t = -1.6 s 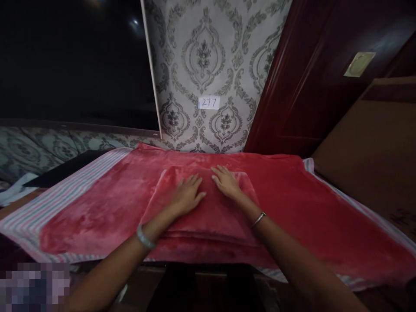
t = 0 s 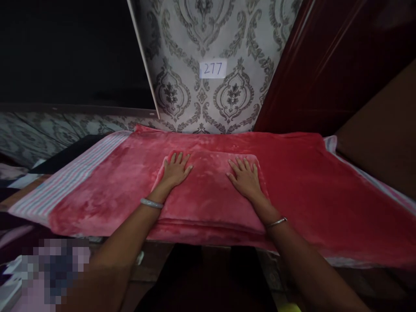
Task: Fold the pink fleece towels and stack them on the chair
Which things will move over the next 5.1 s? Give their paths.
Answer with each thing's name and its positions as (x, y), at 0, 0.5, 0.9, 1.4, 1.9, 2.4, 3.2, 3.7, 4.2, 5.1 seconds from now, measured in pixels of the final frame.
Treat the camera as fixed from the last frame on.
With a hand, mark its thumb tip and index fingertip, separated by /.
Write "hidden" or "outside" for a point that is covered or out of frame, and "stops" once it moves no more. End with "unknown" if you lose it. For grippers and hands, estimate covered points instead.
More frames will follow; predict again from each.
left hand: (191, 166)/(188, 155) (185, 164)/(183, 155) (169, 171)/(168, 170) (170, 170)/(169, 169) (168, 189)/(166, 184) (163, 192)/(162, 184) (189, 155)/(186, 153) (188, 154)/(185, 153) (180, 152)/(181, 151) (205, 172)/(202, 159)
right hand: (228, 173)/(229, 161) (237, 172)/(239, 161) (254, 179)/(251, 171) (257, 175)/(257, 166) (264, 194)/(260, 185) (263, 201)/(263, 186) (229, 158)/(231, 159) (229, 157)/(231, 157) (229, 156)/(231, 158) (213, 164)/(212, 154)

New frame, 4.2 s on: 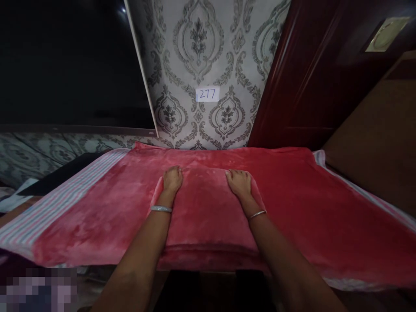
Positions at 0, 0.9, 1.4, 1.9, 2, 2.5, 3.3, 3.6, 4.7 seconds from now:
left hand: (179, 170)/(180, 168) (205, 189)/(201, 176) (205, 188)/(202, 175) (203, 213)/(202, 197) (203, 213)/(202, 196) (207, 229)/(208, 208) (206, 229)/(207, 208) (191, 215)/(190, 195) (187, 175)/(184, 170)
right hand: (227, 172)/(229, 174) (212, 181)/(211, 171) (207, 206)/(207, 192) (209, 207)/(207, 193) (209, 206)/(207, 192) (213, 225)/(208, 206) (211, 224)/(208, 206) (222, 203)/(220, 190) (229, 176)/(231, 171)

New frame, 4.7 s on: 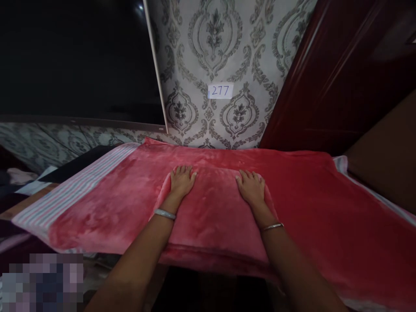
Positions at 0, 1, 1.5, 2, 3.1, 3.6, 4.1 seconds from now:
folded pink fleece towel: (215, 208) (215, 208) (215, 208) (218, 210) (238, 185) (222, 210) (224, 210)
left hand: (195, 173)/(191, 168) (215, 229)/(216, 207) (211, 232)/(213, 209) (163, 237)/(173, 214) (142, 156)/(135, 139) (183, 150)/(178, 151) (191, 165)/(185, 167)
right hand: (238, 177)/(240, 171) (224, 225)/(222, 205) (230, 233)/(226, 212) (265, 256)/(262, 229) (341, 182)/(353, 161) (274, 160)/(274, 165) (257, 178)/(258, 175)

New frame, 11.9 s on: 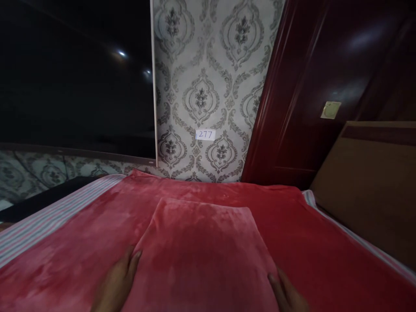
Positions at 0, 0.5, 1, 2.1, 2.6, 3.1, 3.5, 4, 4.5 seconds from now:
folded pink fleece towel: (204, 258) (205, 258) (203, 259) (202, 260) (204, 261) (204, 254) (212, 190) (215, 215) (212, 238)
left hand: (135, 253)/(137, 250) (133, 260)/(135, 261) (133, 251)/(133, 244) (178, 204)/(176, 203) (171, 203)/(168, 207) (175, 201)/(171, 207) (167, 158)/(163, 152) (155, 211)/(155, 206) (128, 280)/(147, 264)

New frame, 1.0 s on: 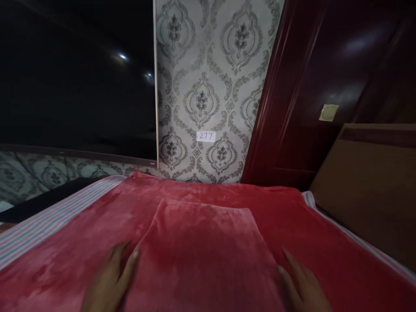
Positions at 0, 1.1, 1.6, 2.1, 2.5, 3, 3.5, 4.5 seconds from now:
folded pink fleece towel: (204, 259) (203, 261) (205, 261) (205, 254) (213, 191) (217, 215) (214, 238) (210, 242)
left hand: (136, 251)/(135, 244) (179, 204)/(177, 204) (172, 204)/(170, 208) (176, 201)/(172, 207) (170, 159)/(165, 153) (157, 210)/(158, 206) (131, 279)/(150, 264) (193, 210)/(187, 201)

